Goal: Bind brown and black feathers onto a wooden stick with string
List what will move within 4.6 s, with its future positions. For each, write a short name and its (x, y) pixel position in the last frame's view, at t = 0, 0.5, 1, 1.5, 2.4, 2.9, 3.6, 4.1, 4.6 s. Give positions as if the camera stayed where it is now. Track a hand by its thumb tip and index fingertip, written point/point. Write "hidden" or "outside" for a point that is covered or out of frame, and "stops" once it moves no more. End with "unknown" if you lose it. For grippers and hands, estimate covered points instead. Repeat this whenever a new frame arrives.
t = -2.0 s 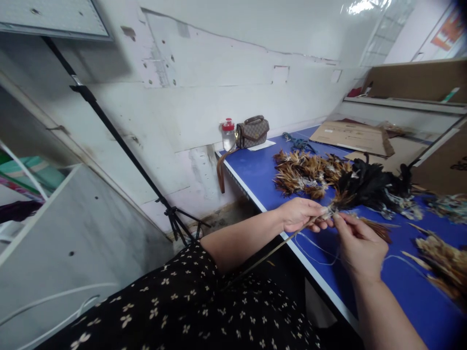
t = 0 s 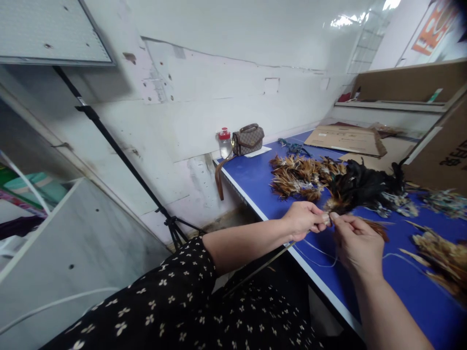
thin wooden stick: (277, 256) (267, 250) hidden hidden hidden (278, 258) (268, 240) (263, 230) hidden
bunch of black and brown feathers: (358, 192) (354, 191) (358, 190) (357, 190) (381, 194) (375, 196) (374, 197) (377, 206) (367, 196)
left hand: (332, 219)/(322, 216) (331, 214)/(317, 212) (331, 214)/(322, 215) (340, 215)/(319, 215) (338, 219)/(334, 212) (337, 218)/(336, 230) (329, 212)/(324, 223) (330, 219)/(333, 216) (331, 217)/(329, 225)
right hand: (331, 211)/(335, 219) (326, 216)/(329, 217) (329, 216)/(328, 218) (329, 216)/(330, 218) (339, 210)/(338, 226) (337, 217)/(336, 224) (335, 211)/(335, 216) (333, 210)/(343, 227) unknown

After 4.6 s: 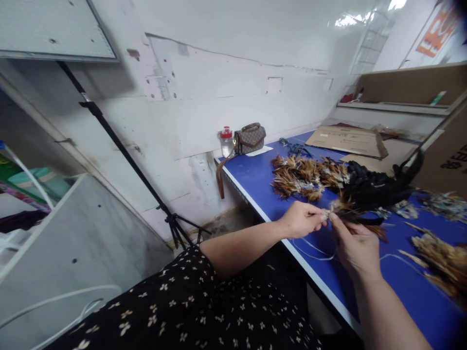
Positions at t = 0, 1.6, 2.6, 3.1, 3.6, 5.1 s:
bunch of black and brown feathers: (369, 197) (359, 192) (357, 194) (357, 192) (357, 193) (339, 252)
white string: hidden (327, 257) (328, 256) (329, 256) (329, 255) (392, 256)
left hand: (331, 217)/(330, 226) (327, 215)/(324, 219) (331, 215)/(321, 220) (329, 214)/(321, 217) (333, 217)/(320, 218) (291, 229)/(290, 227)

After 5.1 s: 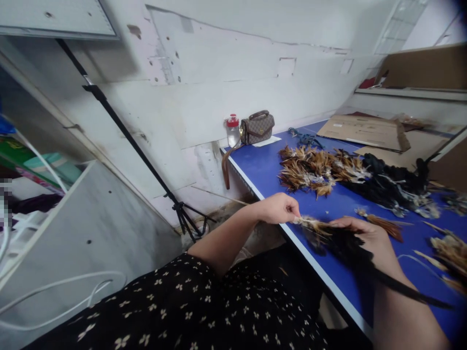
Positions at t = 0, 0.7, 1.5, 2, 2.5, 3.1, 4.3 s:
thin wooden stick: (241, 202) (246, 210) (252, 219) (254, 223) (256, 225) (258, 228) (313, 219)
bunch of black and brown feathers: (349, 249) (331, 176) (360, 199) (357, 192) (354, 184) (367, 196) outside
white string: (409, 258) (366, 218) (338, 221) (329, 213) (360, 211) (328, 222) (399, 275)
left hand: (298, 223)/(297, 221) (291, 192)/(294, 194) (318, 211)/(322, 211) (315, 207)/(319, 208) (313, 200)/(313, 202) (321, 210)/(326, 211) (397, 250)/(392, 248)
right hand: (332, 225)/(335, 226) (373, 211)/(368, 218) (340, 213)/(340, 209) (331, 215)/(332, 214) (322, 219)/(321, 220) (330, 217)/(329, 218) (415, 252)/(407, 255)

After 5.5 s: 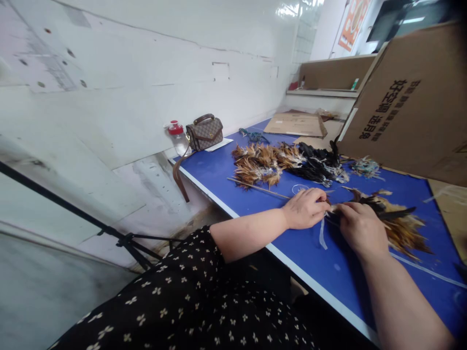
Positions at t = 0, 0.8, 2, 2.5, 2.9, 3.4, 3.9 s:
thin wooden stick: (277, 195) (273, 194) (272, 203) stops
white string: (323, 233) (318, 233) (323, 234) (321, 230) (315, 227) (324, 227) (322, 227)
left hand: (324, 209)/(328, 209) (314, 208)/(330, 199) (320, 207)/(335, 207) (321, 201)/(324, 204) (318, 195)/(319, 194) (319, 201)/(323, 201) (328, 205)/(327, 206)
right hand: (344, 211)/(334, 207) (348, 212)/(337, 205) (350, 209)/(340, 206) (358, 210)/(351, 207) (324, 213)/(323, 204) (332, 203)/(334, 208) (331, 205)/(328, 210)

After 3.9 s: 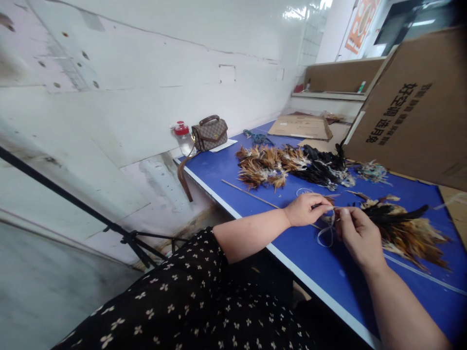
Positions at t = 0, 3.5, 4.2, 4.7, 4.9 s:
thin wooden stick: (274, 206) (335, 208) (335, 221) (278, 239) (278, 250)
bunch of black and brown feathers: (385, 215) (385, 215) (369, 214) (375, 212) (376, 203)
white string: (327, 231) (342, 273) stops
left hand: (333, 209)/(332, 211) (329, 211)/(331, 217) (327, 223)/(330, 225) (331, 218)/(336, 216) (338, 226)/(341, 223)

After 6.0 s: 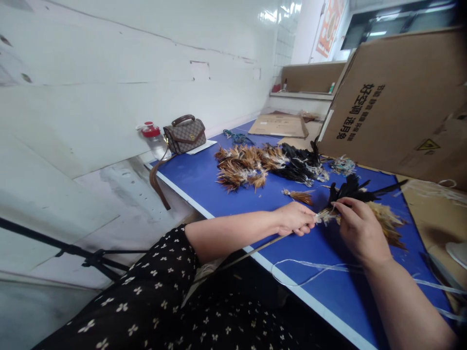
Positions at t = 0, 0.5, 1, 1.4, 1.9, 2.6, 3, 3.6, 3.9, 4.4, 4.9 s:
thin wooden stick: (261, 248) (261, 239) (266, 242) (268, 244) (267, 245) (267, 243) (266, 244) (266, 246) (266, 247) (267, 254) (267, 260)
bunch of black and brown feathers: (350, 196) (337, 187) (349, 196) (345, 197) (345, 198) (344, 194) (342, 190) (337, 185) (334, 185) (337, 190) (335, 192)
left hand: (321, 222)/(316, 223) (319, 211)/(314, 211) (326, 216)/(319, 219) (320, 218)/(317, 221) (326, 217)/(317, 222) (328, 213)/(323, 222) (327, 213)/(320, 219) (321, 214)/(320, 222) (323, 216)/(321, 223) (327, 217)/(325, 227) (324, 218)/(322, 227)
right hand: (341, 212)/(330, 203) (354, 210)/(355, 209) (331, 204)/(340, 217) (328, 206)/(330, 218) unknown

